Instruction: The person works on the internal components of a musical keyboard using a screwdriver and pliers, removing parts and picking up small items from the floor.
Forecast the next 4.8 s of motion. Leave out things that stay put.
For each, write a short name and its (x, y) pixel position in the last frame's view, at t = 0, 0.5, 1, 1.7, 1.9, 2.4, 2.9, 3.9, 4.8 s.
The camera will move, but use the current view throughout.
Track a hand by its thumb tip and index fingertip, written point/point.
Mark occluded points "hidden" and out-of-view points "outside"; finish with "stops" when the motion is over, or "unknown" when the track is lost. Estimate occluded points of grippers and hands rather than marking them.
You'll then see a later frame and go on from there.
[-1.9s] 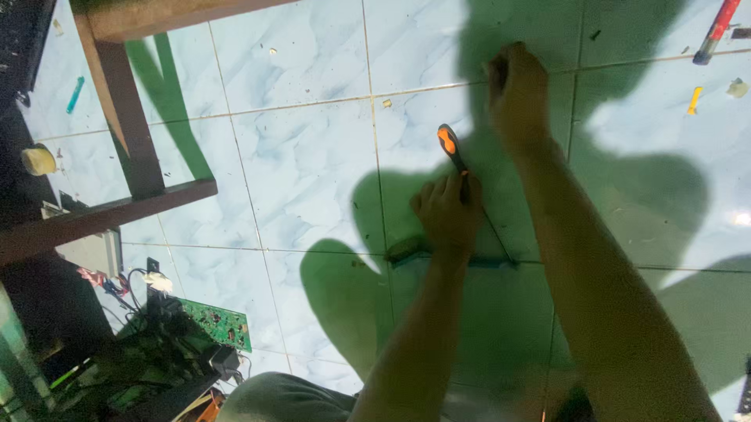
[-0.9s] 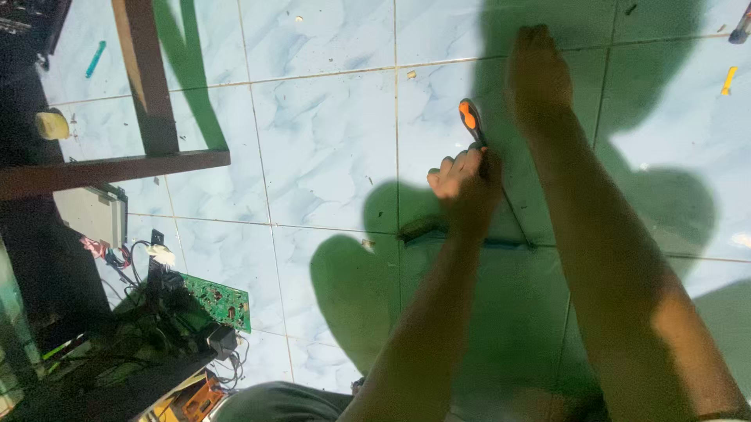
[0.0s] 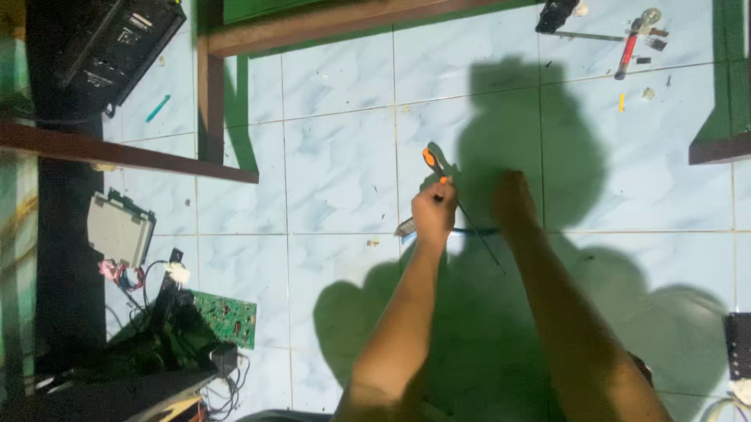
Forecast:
long screwdriver with orange and black handle: (444, 181) (472, 252) hidden hidden hidden hidden hidden hidden hidden
left hand: (451, 174)/(448, 194) (473, 263)/(491, 270) unknown
right hand: (500, 182)/(508, 167) (520, 247)/(523, 243) unknown

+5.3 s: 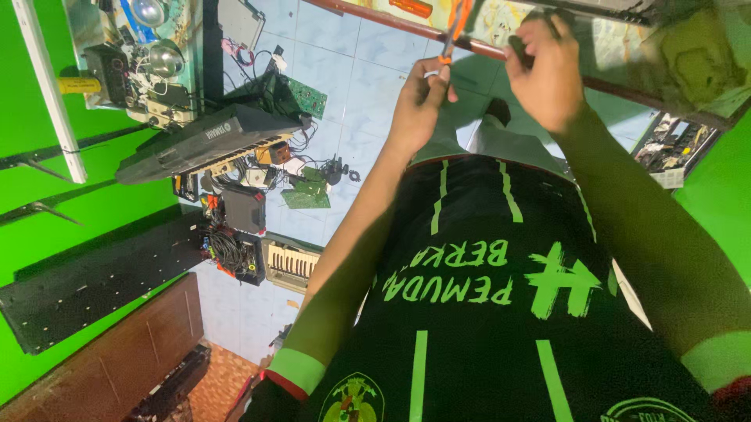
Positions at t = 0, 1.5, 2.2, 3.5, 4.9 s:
long screwdriver with orange and black handle: (446, 59) (637, 152) (591, 94) outside outside
left hand: (443, 74)/(449, 71) (504, 71)/(518, 49) (477, 64)/(501, 5) (484, 45)/outside outside
right hand: (507, 49)/(518, 36) (531, 78)/(540, 60) (523, 25)/(530, 6) outside outside

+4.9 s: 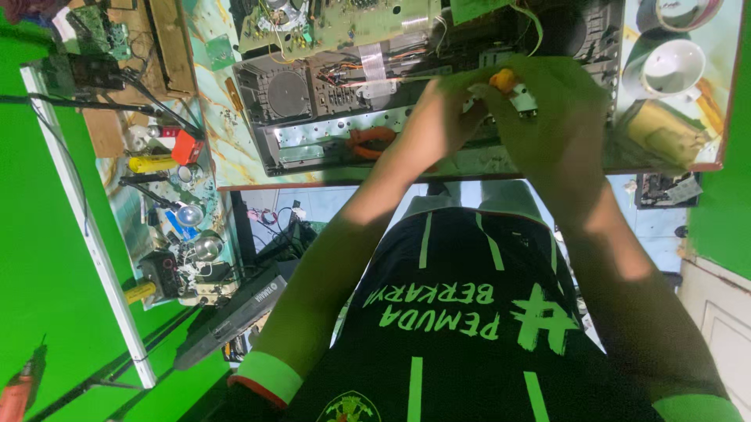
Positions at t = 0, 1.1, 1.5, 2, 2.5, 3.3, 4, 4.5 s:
long screwdriver with orange and black handle: (501, 83) (456, 70) (463, 73) (459, 102) (487, 85) (494, 39) (464, 38) (464, 58)
left hand: (487, 101)/(498, 81) (464, 91)/(450, 65) (466, 91)/(461, 71) (468, 112)/(467, 100) (482, 98)/(480, 71) (500, 60)/(493, 46) (484, 66)/(483, 51) (468, 83)/(468, 68)
right hand: (488, 91)/(500, 70) (452, 84)/(434, 60) (444, 84)/(433, 57) (466, 111)/(448, 90) (496, 92)/(475, 57) (510, 56)/(494, 22) (454, 44)/(467, 10) (461, 65)/(470, 44)

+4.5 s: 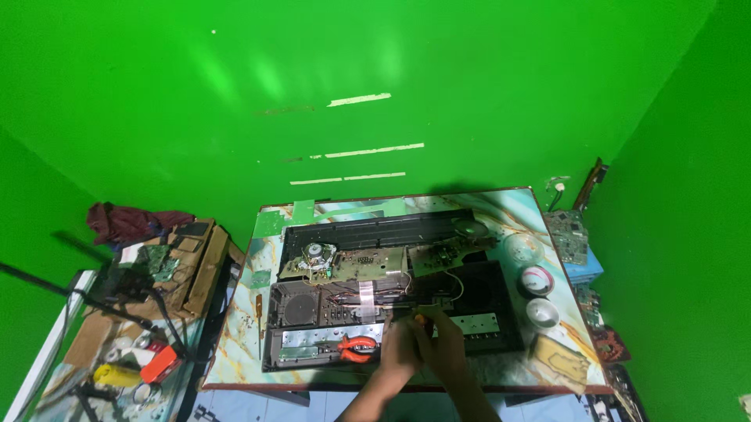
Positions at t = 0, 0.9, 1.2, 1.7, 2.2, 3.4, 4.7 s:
long screwdriver with orange and black handle: (419, 320) (453, 316) (453, 321) (447, 329) (436, 342) (435, 331) (377, 373)
left hand: (424, 337)/(424, 327) (452, 322)/(444, 309) (453, 324)/(443, 318) (447, 334)/(443, 332) (436, 347)/(432, 341) (434, 345)/(435, 333) (390, 383)/(386, 371)
right hand: (416, 323)/(420, 312) (455, 318)/(440, 302) (454, 323)/(438, 304) (447, 333)/(442, 318) (436, 350)/(432, 333) (433, 339)/(430, 316) (374, 385)/(366, 361)

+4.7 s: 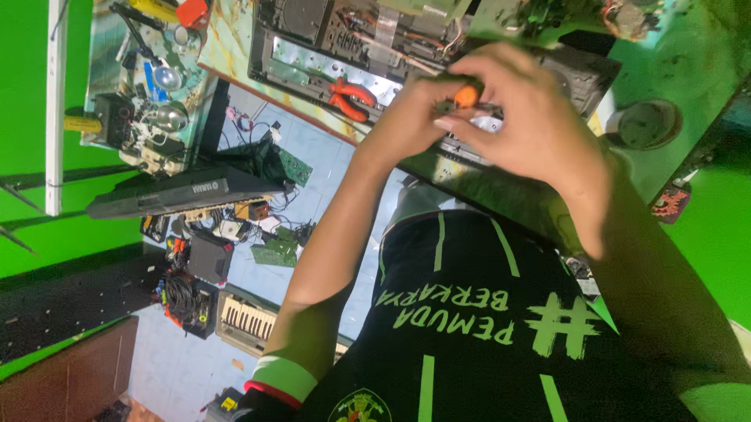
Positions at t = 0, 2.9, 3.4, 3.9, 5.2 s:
long screwdriver with orange and black handle: (465, 97) hidden hidden (557, 53) (539, 228)
left hand: (473, 116)/(476, 97) (544, 77)/(574, 66) (555, 92)/(581, 71) (574, 69)/(573, 64) (482, 146)/(495, 127)

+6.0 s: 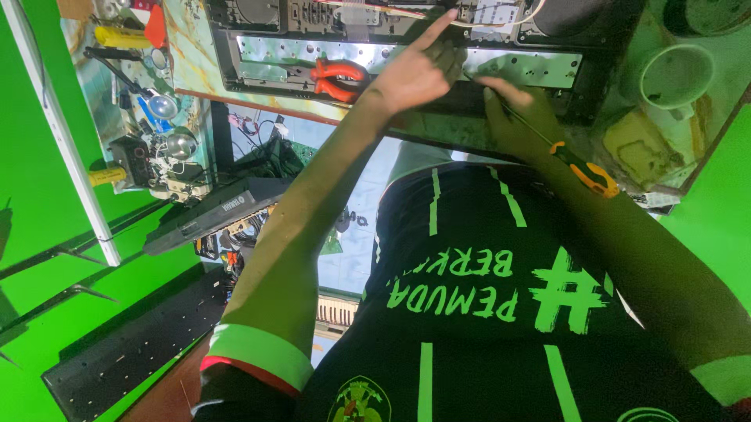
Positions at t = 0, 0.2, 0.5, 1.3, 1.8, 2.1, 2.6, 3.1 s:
long screwdriver with orange and black handle: (556, 148) (554, 147) (558, 149) (559, 148) (581, 100) (572, 100) (574, 73) (594, 36)
left hand: (437, 64)/(452, 48) (442, 67)/(448, 59) (444, 67)/(445, 61) (437, 57)/(443, 45) (418, 74)/(426, 62) (408, 83)/(417, 73) (424, 55)/(432, 48) (440, 46)/(445, 43)
right hand: (487, 93)/(476, 80) (488, 94)/(477, 81) (490, 94)/(479, 82) (489, 84)/(479, 73) (478, 82)/(463, 83) (474, 83)/(457, 91) (491, 47)/(474, 52) (463, 51)/(466, 38)

